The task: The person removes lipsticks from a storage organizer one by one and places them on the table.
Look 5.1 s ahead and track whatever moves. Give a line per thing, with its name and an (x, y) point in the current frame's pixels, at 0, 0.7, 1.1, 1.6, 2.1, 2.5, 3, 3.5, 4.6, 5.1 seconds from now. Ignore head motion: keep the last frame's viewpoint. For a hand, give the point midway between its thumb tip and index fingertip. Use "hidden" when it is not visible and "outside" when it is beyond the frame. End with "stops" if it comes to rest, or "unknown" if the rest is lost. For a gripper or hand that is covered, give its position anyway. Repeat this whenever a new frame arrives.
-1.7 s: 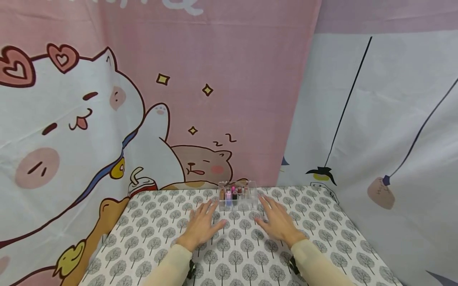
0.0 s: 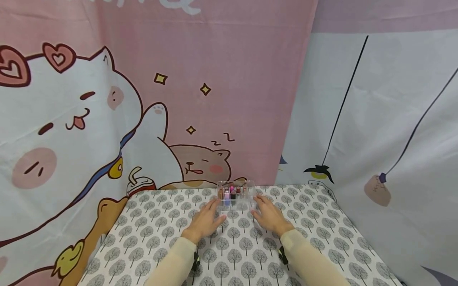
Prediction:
clear plastic lipstick organizer: (235, 196) (235, 201) (235, 205) (234, 212) (234, 216) (234, 221) (234, 226) (234, 230) (234, 235) (233, 235)
left hand: (227, 208) (225, 213) (223, 216) (221, 223) (220, 228) (219, 232) (218, 239) (217, 244) (217, 248) (221, 237)
right hand: (258, 204) (260, 209) (260, 214) (261, 219) (262, 225) (262, 229) (263, 235) (263, 240) (264, 245) (263, 244)

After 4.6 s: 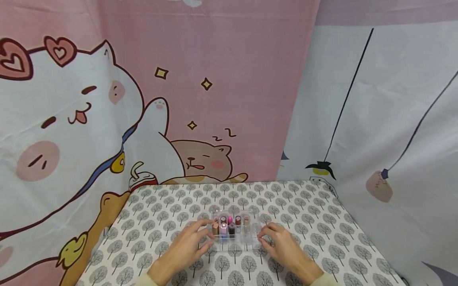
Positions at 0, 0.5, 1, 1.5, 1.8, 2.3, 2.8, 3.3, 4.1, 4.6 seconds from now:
left hand: (218, 242) (222, 231) (225, 225) stops
right hand: (264, 240) (263, 239) (264, 235) (260, 228) (256, 225) (248, 223) (242, 224) (237, 224) (235, 228) (234, 228)

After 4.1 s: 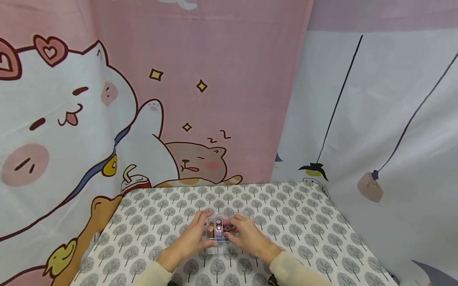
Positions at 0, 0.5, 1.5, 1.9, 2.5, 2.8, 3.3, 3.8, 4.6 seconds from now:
black lipstick: (226, 231) (226, 232) (227, 231) (228, 227) (235, 220) (239, 215) (246, 207) (255, 203) (268, 205)
right hand: (230, 230) (230, 231) (231, 224) (233, 222) (240, 212) (244, 208) (252, 200) (261, 196) (273, 198)

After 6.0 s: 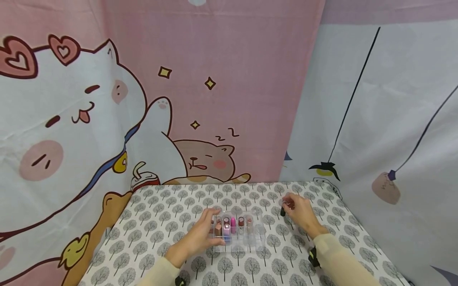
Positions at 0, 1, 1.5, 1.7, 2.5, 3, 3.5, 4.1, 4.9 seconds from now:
right hand: (289, 203) (289, 203) (288, 203) (287, 203) (279, 203) (272, 204) (266, 206) (258, 211) (247, 217)

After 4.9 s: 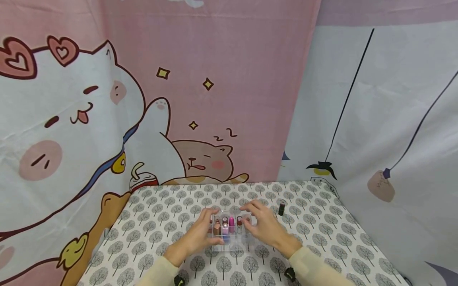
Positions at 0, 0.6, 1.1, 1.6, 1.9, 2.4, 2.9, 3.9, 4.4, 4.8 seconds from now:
pink and blue lipstick: (225, 232) (225, 232) (225, 232) (225, 232) (225, 232) (225, 232) (225, 232) (226, 229) (227, 227) (230, 222)
right hand: (245, 216) (239, 222) (236, 225) (232, 227) (230, 228) (228, 229) (228, 229) (230, 225) (232, 222) (235, 218)

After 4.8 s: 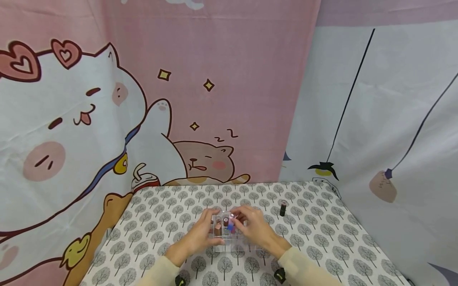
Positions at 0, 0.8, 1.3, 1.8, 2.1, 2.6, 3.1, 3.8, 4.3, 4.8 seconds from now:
pink and blue lipstick: (231, 222) (240, 216) (246, 210) (254, 206) (258, 203) (268, 198) (278, 195) (289, 193) (294, 196) (295, 202)
right hand: (236, 218) (245, 211) (253, 206) (260, 201) (265, 198) (276, 193) (286, 190) (296, 189) (301, 192) (302, 197)

